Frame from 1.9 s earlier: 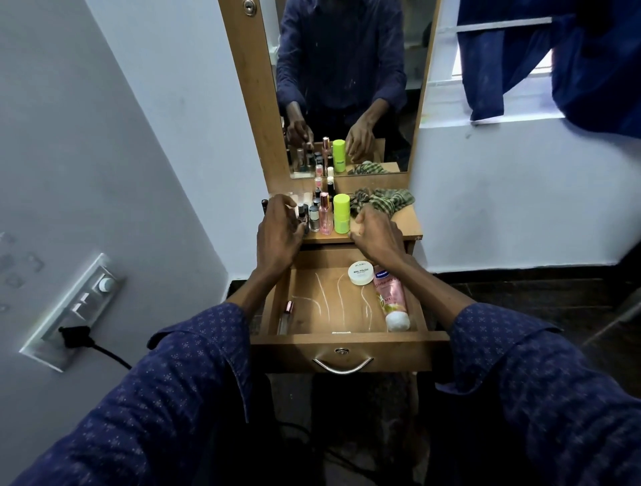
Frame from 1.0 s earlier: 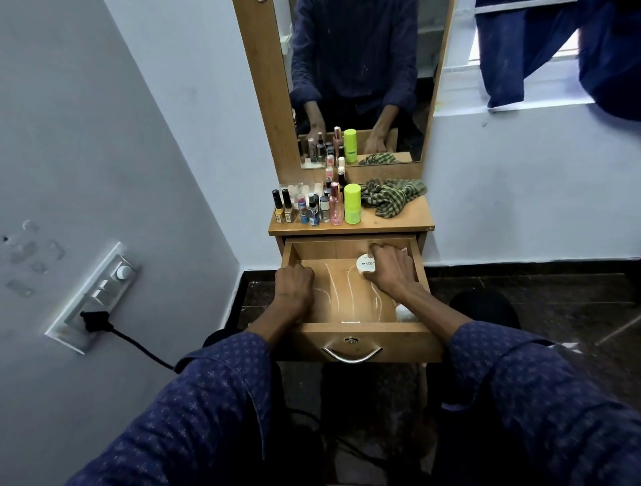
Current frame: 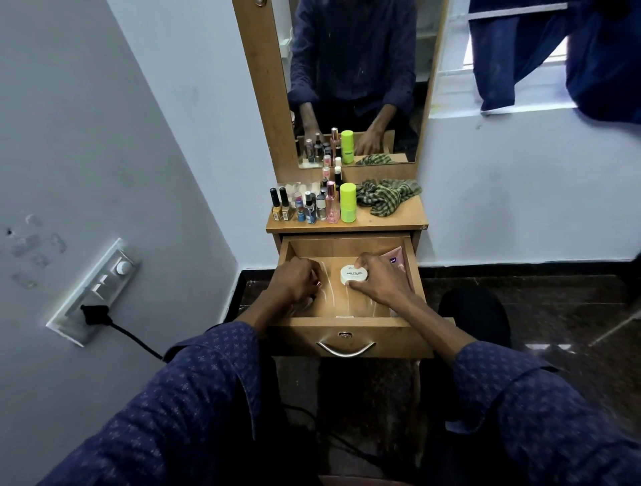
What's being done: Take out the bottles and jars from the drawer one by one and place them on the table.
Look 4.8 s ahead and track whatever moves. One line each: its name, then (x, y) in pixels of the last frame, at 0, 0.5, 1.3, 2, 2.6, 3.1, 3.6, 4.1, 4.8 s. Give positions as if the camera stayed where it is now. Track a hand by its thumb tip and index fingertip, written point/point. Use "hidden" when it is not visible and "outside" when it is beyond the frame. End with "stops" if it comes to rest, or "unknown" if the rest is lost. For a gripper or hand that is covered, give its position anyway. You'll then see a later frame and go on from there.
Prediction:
small round white cream jar: (354, 275) (351, 276) (357, 230) (368, 213) (368, 211) (374, 218) (369, 216) (384, 198) (372, 185)
clear glass perfume bottle with rose cap: (304, 300) (311, 298) (283, 216) (293, 204) stops
green checkered rag: (387, 194) (387, 194) (387, 194) (387, 194) (387, 194) (387, 194) (387, 194) (417, 193) (422, 183)
left hand: (319, 287)/(320, 280) (306, 305)/(312, 289) (292, 217)/(277, 197) (301, 213)/(289, 187) (327, 219)/(314, 205) (378, 227)/(368, 208) (381, 229)/(359, 199) (395, 212)/(372, 188) (371, 194)/(362, 187)
right hand: (347, 282)/(358, 265) (346, 283)/(355, 266) (351, 243)/(364, 225) (362, 223)/(373, 210) (364, 216)/(377, 204) (375, 233)/(379, 202) (396, 203)/(383, 190) (378, 222)/(385, 201) (380, 207)/(388, 189)

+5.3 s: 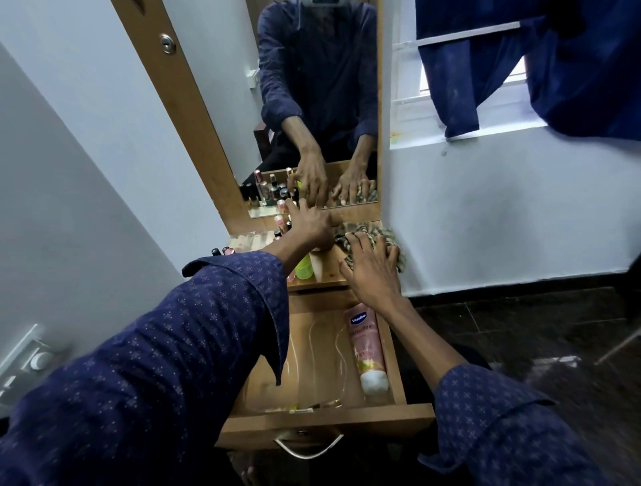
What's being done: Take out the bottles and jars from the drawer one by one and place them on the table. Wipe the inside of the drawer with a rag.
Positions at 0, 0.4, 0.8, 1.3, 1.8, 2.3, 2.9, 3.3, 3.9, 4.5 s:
pink Vaseline lotion tube: (367, 348) (367, 348) (367, 348) (366, 350) (343, 310) (330, 224) (315, 224) stops
green checkered rag: (371, 243) (368, 250) (298, 321) (298, 321) (298, 321) (298, 321) (298, 321) (309, 297) (284, 374) (237, 368)
left hand: (328, 233)/(323, 226) (338, 239)/(334, 230) (340, 311)/(337, 314) (360, 335)/(355, 345) (337, 310)/(330, 305) (300, 315)/(298, 303) (304, 328)/(304, 314) (277, 342)/(281, 324) (246, 358)/(241, 328) (250, 353)/(240, 319)
right hand: (340, 260)/(349, 236) (343, 263)/(348, 239) (363, 291)/(361, 271) (364, 337)/(366, 322) (340, 343)/(342, 317) (320, 246)/(334, 229) (349, 254)/(348, 235) (357, 264)/(357, 247) (326, 359)/(321, 330) (281, 346)/(269, 333)

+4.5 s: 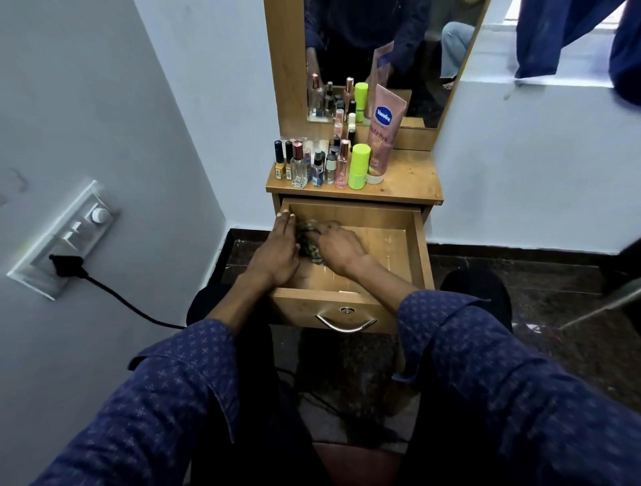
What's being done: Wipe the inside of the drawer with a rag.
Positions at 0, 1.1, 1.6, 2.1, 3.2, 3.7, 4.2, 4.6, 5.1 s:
green checkered rag: (309, 240) (307, 271) (312, 256) (325, 249) (325, 249) (325, 249) (308, 277) (330, 253) (350, 244)
left hand: (296, 245)/(289, 214) (287, 252)/(289, 221) (291, 254)/(293, 226) (291, 255)/(292, 223) (293, 253)/(294, 221) (291, 255)/(291, 221) (287, 260)/(288, 224) (293, 250)/(289, 219) (296, 250)/(290, 218)
right hand: (323, 245)/(312, 234) (306, 270)/(305, 256) (303, 276)/(301, 261) (325, 285)/(312, 294) (374, 175)/(386, 165) (342, 218)/(347, 223) (308, 285)/(304, 272) (339, 255)/(327, 242) (361, 246)/(364, 238)

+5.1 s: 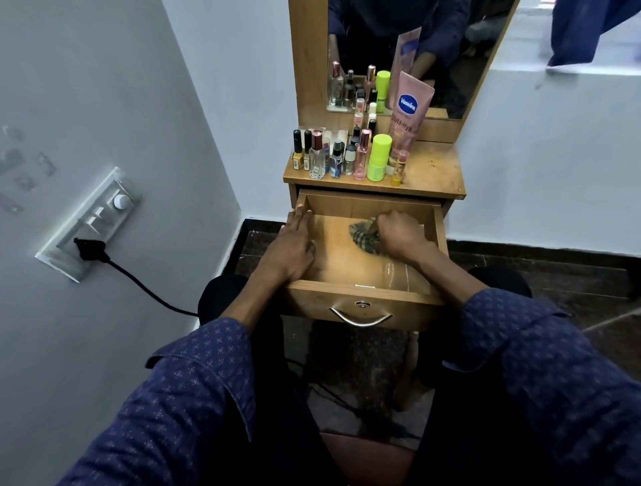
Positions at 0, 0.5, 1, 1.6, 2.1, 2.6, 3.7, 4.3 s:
green checkered rag: (367, 236) (382, 243) (387, 267) (391, 246) (403, 232) (314, 225) (312, 202) (307, 242)
left hand: (312, 241)/(307, 209) (315, 242)/(309, 209) (315, 242)/(306, 211) (315, 242)/(307, 210) (316, 243)/(307, 208) (300, 237)/(304, 209) (305, 208)/(302, 203) (295, 202)/(293, 199)
right hand: (378, 239)/(381, 231) (391, 233)/(381, 233) (394, 257)/(384, 255) (399, 243)/(401, 236) (380, 232)/(380, 231) (318, 234)/(319, 227) (302, 208)/(293, 213) (295, 216)/(294, 231)

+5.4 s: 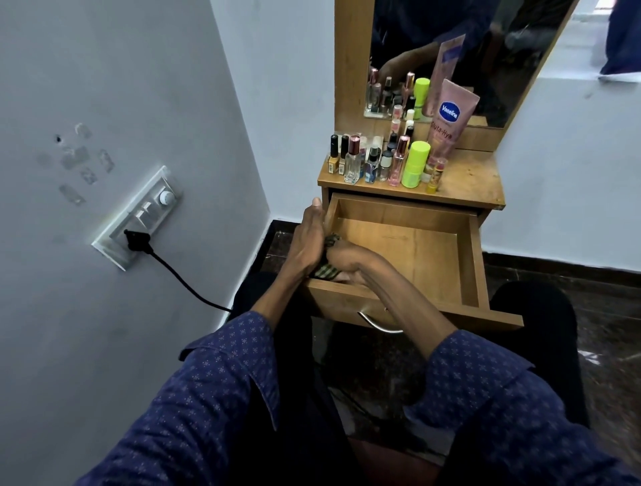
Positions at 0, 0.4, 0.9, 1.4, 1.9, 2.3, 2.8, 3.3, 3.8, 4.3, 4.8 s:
green checkered rag: (327, 262) (327, 256) (321, 252) (324, 260) (325, 204) (352, 206) (375, 212) (425, 223) (397, 216) (350, 201) (441, 224)
left hand: (319, 195)/(323, 203) (316, 194)/(323, 205) (296, 193)/(311, 203) (306, 193)/(310, 198) (332, 227)/(321, 199) (339, 245)/(336, 213) (343, 253)/(334, 208) (360, 258)/(336, 209) (359, 258)/(336, 209) stops
right hand: (322, 253)/(312, 253) (322, 258)/(316, 253) (332, 245)/(325, 236) (318, 273)/(320, 250) (340, 211)/(331, 197) (364, 222)/(370, 217) (378, 219)/(380, 203) (411, 240)/(417, 235) (411, 219)/(421, 213) (358, 212)/(348, 209) (427, 223)/(437, 233)

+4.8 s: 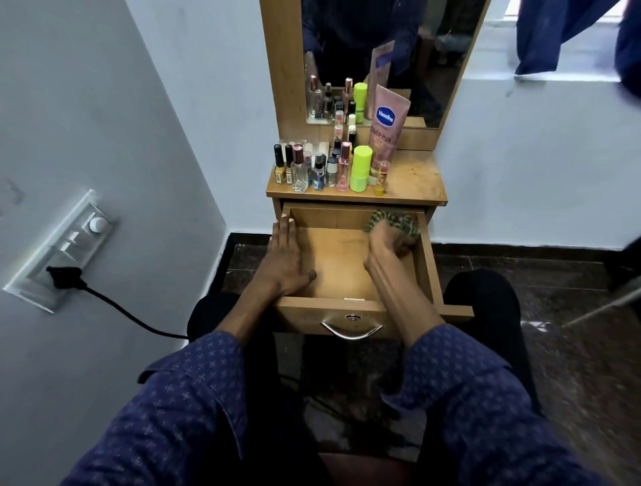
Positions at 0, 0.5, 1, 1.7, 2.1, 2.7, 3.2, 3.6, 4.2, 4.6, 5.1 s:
green checkered rag: (392, 224) (303, 216) (380, 219) (376, 231) (410, 252) (406, 244) (403, 239) (397, 247) (398, 240) (398, 255) (390, 271)
left hand: (316, 271)/(288, 220) (318, 276)/(288, 220) (318, 277)/(288, 219) (314, 270)/(288, 220) (316, 271)/(290, 222) (342, 267)/(312, 226) (334, 267)/(301, 225) stops
right hand: (379, 225)/(389, 233) (298, 221)/(301, 223) (377, 222)/(393, 225) (384, 223)/(392, 205) (409, 275)/(414, 254) (423, 236)/(412, 227) (400, 252)/(404, 250) (389, 240)/(386, 230) (398, 236)/(396, 225) (393, 249)/(394, 247) (395, 253)/(397, 248)

